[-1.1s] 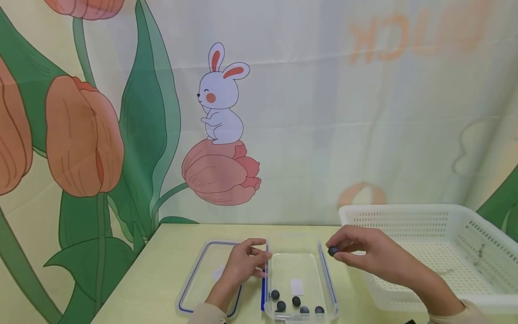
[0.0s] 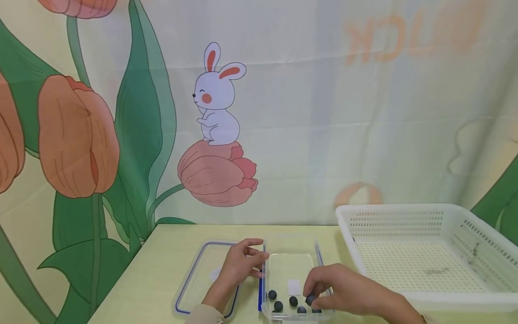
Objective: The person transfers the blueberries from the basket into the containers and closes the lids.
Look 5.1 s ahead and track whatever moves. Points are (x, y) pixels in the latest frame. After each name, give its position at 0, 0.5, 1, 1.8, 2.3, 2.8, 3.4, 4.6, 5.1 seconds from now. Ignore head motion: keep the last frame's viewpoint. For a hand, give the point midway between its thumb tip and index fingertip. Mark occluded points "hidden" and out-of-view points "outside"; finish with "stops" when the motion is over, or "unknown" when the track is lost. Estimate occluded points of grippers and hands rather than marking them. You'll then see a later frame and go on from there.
dark blueberry: hidden (354, 238) (354, 238) (354, 238) (354, 238) (354, 238) (355, 233) (367, 232) (357, 214)
right hand: (305, 291) (302, 295) (305, 292) (343, 218) (350, 213) (348, 224) (347, 230) (355, 232) (346, 211)

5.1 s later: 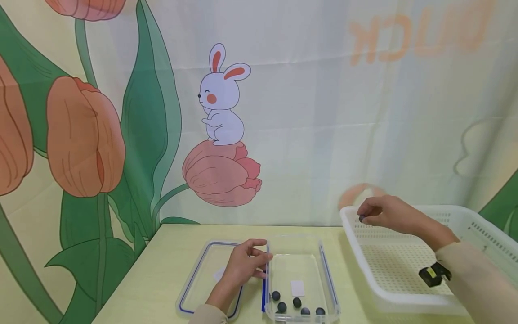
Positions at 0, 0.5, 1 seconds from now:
dark blueberry: (362, 218) (351, 215) (336, 239)
right hand: (351, 215) (343, 213) (329, 236)

